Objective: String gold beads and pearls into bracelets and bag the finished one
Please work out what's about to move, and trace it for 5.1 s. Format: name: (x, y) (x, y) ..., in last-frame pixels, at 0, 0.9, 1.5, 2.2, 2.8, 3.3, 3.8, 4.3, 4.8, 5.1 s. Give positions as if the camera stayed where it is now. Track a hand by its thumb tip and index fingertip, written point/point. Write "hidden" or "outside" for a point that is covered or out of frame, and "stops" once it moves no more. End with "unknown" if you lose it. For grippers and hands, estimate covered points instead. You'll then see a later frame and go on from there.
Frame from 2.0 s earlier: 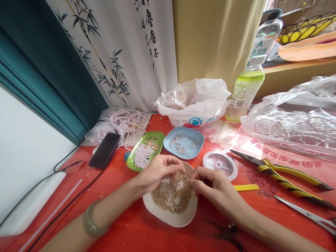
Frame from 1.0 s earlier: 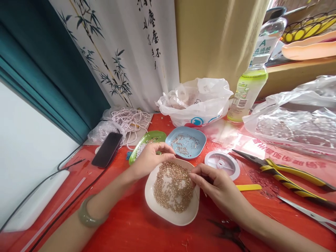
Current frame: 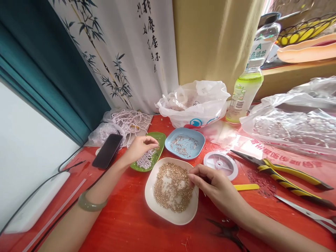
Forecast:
small white pearl: hidden (183, 164) (183, 165) (184, 167) (185, 170) (186, 171) (184, 167) (185, 169) (186, 171) (187, 173)
left hand: (158, 146)/(159, 146) (183, 165)/(184, 162) (184, 166)/(184, 163) (185, 169)/(185, 167) (185, 169)/(186, 169) (188, 173)/(188, 170) (185, 169)/(183, 164) (186, 172)/(184, 168) (187, 173)/(186, 171) (188, 173)/(187, 172)
right hand: (189, 175)/(189, 184) (189, 177)/(189, 185) (188, 178)/(188, 185) (191, 178)/(192, 187) (193, 180)/(194, 189) stops

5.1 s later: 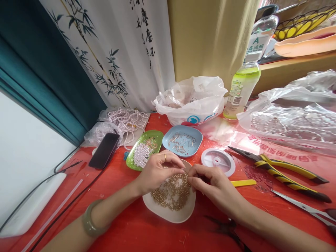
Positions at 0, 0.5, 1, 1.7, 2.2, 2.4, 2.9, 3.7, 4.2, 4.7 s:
thin beading wire with beads: (187, 176) (188, 176) (188, 175) (186, 174) (186, 170) (187, 169) (186, 170) (187, 166) stops
left hand: (185, 170)/(185, 169) (185, 173)/(185, 172) (185, 172)/(185, 169) (186, 174)/(186, 171) (184, 172)/(185, 169) (186, 172)/(185, 170) (185, 172)/(186, 170) (179, 164)/(181, 164) (181, 170)/(182, 172) (178, 170)/(178, 173)
right hand: (192, 179)/(192, 188) (193, 180)/(193, 187) (193, 179)/(192, 187) (188, 176)/(187, 184) (188, 173)/(185, 178) (189, 171)/(186, 175) (187, 172)/(184, 177) (188, 169)/(186, 172) stops

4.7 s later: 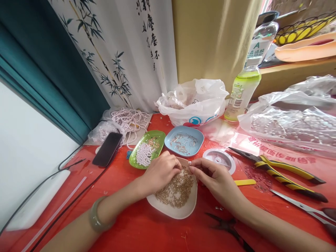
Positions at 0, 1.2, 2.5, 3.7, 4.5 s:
thin beading wire with beads: (189, 165) (189, 170) stops
left hand: (180, 169)/(180, 172) (184, 161)/(182, 158) (179, 155)/(179, 153) (179, 157)/(179, 156) (181, 161)/(180, 159)
right hand: (191, 168)/(189, 172) (191, 173)/(191, 181) (190, 173)/(191, 181) stops

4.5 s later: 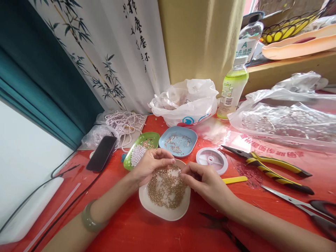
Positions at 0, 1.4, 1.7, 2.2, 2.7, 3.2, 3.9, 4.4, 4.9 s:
thin beading wire with beads: (180, 172) (181, 171) (182, 167) (182, 170) (182, 170) (181, 170) (181, 171) (181, 169) (182, 163)
small white pearl: (174, 160) (175, 161) (174, 160) (175, 160) (176, 161) (174, 158) (176, 160) (178, 164) (181, 160)
left hand: (174, 161)/(172, 160) (176, 162)/(175, 160) (175, 161)/(173, 159) (175, 161)/(173, 160) (176, 163)/(175, 160) (174, 160)/(173, 157) (175, 162)/(175, 159) (178, 167)/(181, 162) (173, 161)/(174, 160)
right hand: (184, 176)/(183, 182) (185, 175)/(185, 182) (184, 170)/(187, 179) (186, 174)/(186, 181) (185, 174)/(185, 181) (185, 174)/(185, 181) (185, 176)/(185, 181) (185, 175)/(185, 182) (185, 168)/(184, 173)

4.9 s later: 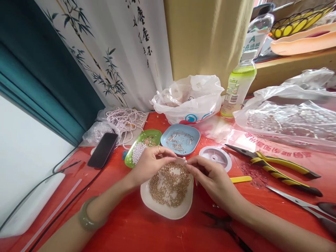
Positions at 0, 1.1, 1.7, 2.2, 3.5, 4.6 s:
thin beading wire with beads: (185, 162) (184, 161) (183, 168) stops
small white pearl: (184, 159) (183, 159) (181, 165) stops
left hand: (175, 159)/(176, 158) (175, 171)/(175, 174) (177, 161)/(176, 158) (177, 159)/(176, 160) (178, 160)/(177, 163) (179, 163)/(178, 163)
right hand: (187, 166)/(186, 172) (186, 167)/(185, 172) (188, 174)/(187, 181) (187, 176)/(187, 182) (186, 176)/(185, 182) (185, 173)/(184, 179)

